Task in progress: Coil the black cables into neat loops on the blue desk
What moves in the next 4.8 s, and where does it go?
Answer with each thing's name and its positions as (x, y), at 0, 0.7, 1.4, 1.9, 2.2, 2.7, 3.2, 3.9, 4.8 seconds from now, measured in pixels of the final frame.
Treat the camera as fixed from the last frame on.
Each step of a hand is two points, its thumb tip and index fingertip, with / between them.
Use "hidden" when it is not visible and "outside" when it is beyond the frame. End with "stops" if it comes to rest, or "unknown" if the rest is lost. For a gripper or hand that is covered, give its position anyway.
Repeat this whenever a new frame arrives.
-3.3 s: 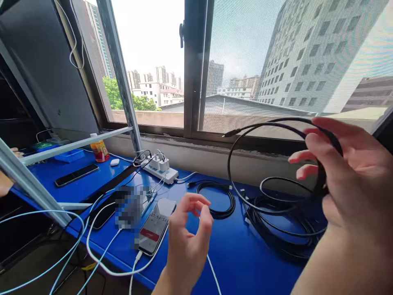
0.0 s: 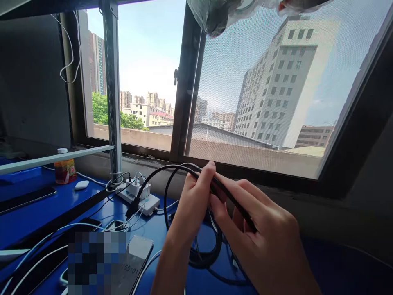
black cable with plugs: (206, 209) (213, 209) (251, 188) (246, 192) (247, 183) (261, 180) (275, 190) (242, 177) (238, 191)
left hand: (213, 161)/(214, 187) (211, 151)/(232, 161) (243, 176)/(230, 161) (222, 167)/(202, 191) (218, 158)/(195, 187) (219, 163)/(210, 183) (248, 198)/(249, 248) (217, 155)/(215, 171) (206, 152)/(204, 183)
right hand: (215, 193)/(202, 180) (205, 200)/(209, 180) (258, 170)/(268, 154) (251, 178)/(256, 169) (260, 167)/(255, 176) (275, 167)/(277, 172) (285, 175)/(292, 190) (251, 168)/(262, 159) (250, 168)/(250, 161)

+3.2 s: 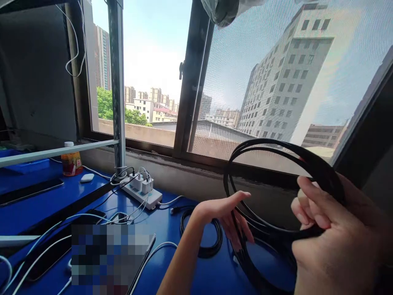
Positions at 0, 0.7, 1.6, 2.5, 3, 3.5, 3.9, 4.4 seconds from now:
black cable with plugs: (281, 188) (248, 174) (243, 188) (240, 200) (240, 207) (238, 201) (230, 204) (226, 206)
left hand: (252, 196)/(251, 245) (222, 151)/(219, 168) (211, 148)/(208, 179) (225, 154)/(221, 177) (223, 157)/(227, 171) (226, 156)/(223, 164) (240, 171)/(230, 178) (230, 175)/(225, 186)
right hand: (294, 173)/(301, 189) (258, 166)/(269, 157) (256, 165)/(256, 158) (246, 171)/(242, 167) (242, 175)/(235, 175) (241, 171)/(236, 170) (235, 172)/(230, 167) (222, 178)/(222, 173)

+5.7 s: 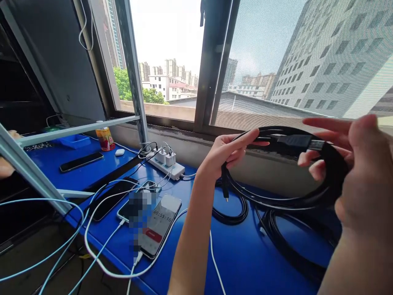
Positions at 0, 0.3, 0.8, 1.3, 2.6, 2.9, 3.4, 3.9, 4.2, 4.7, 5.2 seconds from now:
black cable with plugs: (284, 167) (289, 166) (275, 171) (225, 183) (242, 168) (243, 163) (250, 156) (257, 146) (251, 146) (253, 144) (247, 155)
right hand: (336, 112)/(298, 127) (279, 137)/(283, 131) (277, 133)/(281, 137) (235, 166)/(239, 168) (257, 154)/(251, 150) (255, 147)/(253, 136) (272, 140)/(273, 129) (293, 128)/(289, 126) (277, 135)/(281, 128) (271, 138)/(277, 128) (273, 134)/(262, 130)

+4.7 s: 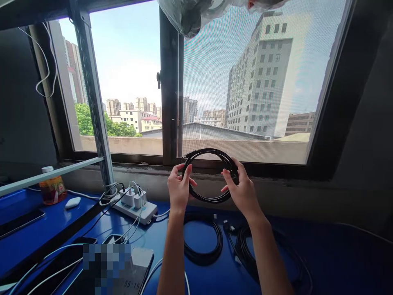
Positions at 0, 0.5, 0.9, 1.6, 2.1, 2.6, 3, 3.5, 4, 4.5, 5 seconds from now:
black cable with plugs: (211, 175) (207, 187) (209, 192) (208, 199) (208, 200) (207, 205) (209, 206) (210, 178) (218, 176) (212, 187) (207, 196)
left hand: (191, 163)/(189, 166) (188, 165)/(191, 166) (197, 172)/(199, 168) (197, 173)/(199, 175) (206, 179)/(206, 183) (208, 180)/(204, 186) (219, 188)/(207, 187) (187, 154)/(184, 174) (195, 153)/(186, 178) (195, 189)/(197, 185) (188, 181)/(190, 188)
right hand: (221, 170)/(225, 160) (218, 168)/(215, 163) (217, 170)/(214, 164) (214, 172)/(213, 170) (212, 174)/(214, 179) (212, 178)/(206, 176) (212, 184)/(206, 175) (226, 168)/(223, 157) (233, 161)/(233, 151) (227, 168)/(223, 164) (216, 168)/(213, 164)

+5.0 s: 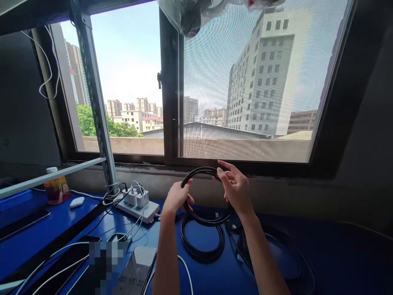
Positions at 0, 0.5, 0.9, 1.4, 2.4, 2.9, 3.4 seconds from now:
black cable with plugs: (209, 195) (220, 173) (221, 173) (209, 183) (202, 217) (202, 226) (202, 226)
left hand: (190, 180)/(192, 187) (201, 176)/(204, 181) (203, 183)/(208, 184) (187, 181)/(192, 184) (187, 219)/(186, 216) (186, 222)/(184, 221) (190, 212)/(181, 213)
right hand: (217, 167)/(214, 163) (244, 157)/(234, 166) (245, 157)/(242, 177) (215, 169)/(218, 159) (213, 190)/(214, 196) (213, 200)/(213, 204) (209, 205)/(211, 207)

